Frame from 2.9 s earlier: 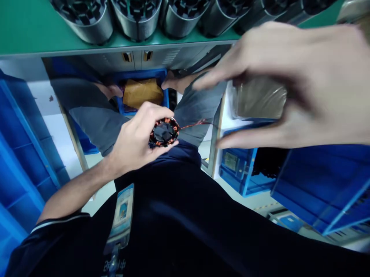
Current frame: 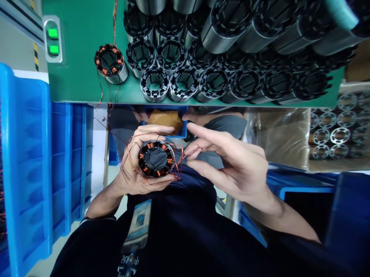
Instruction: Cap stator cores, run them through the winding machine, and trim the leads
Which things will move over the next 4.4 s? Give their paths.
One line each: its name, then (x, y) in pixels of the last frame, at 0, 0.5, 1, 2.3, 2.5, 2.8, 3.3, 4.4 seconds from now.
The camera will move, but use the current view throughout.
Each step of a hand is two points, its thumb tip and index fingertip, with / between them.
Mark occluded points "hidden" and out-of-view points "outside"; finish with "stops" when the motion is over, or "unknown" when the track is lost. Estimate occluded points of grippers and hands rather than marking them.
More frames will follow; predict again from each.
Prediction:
copper-wound stator core: (156, 158) (156, 155) (156, 152) (161, 146) (157, 147) (171, 162) (168, 174) (171, 165)
right hand: (185, 168)/(177, 136) (208, 201)/(204, 200) unknown

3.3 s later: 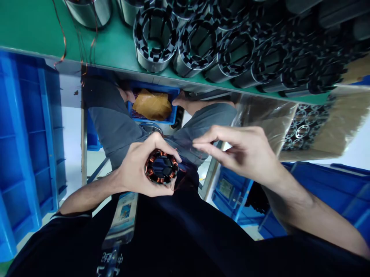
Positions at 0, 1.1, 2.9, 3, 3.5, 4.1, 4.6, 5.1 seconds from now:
copper-wound stator core: (162, 167) (166, 157) (188, 174) (185, 167) (184, 177) (159, 166) (145, 159) (177, 150)
left hand: (174, 181)/(174, 157) (179, 168)/(177, 145) (204, 182)/(194, 181) (190, 179)/(198, 162) (197, 192)/(193, 179) (170, 176)/(164, 154) (156, 167)/(150, 145) (185, 161)/(187, 142)
right hand: (195, 147)/(199, 148) (188, 170)/(186, 163) (218, 181)/(228, 184) (251, 179)/(229, 159) (213, 185)/(234, 198) outside unknown

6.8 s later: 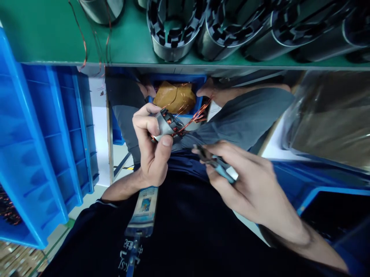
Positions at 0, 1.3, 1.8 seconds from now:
copper-wound stator core: (168, 125) (162, 104) (173, 119)
wire cutters with light blue handles: (217, 162) (177, 109) (192, 109)
left hand: (183, 150)/(180, 142) (163, 102)/(162, 102) (182, 130)/(174, 117)
right hand: (210, 167)/(201, 157) (167, 104)/(170, 115) (181, 121)/(181, 125)

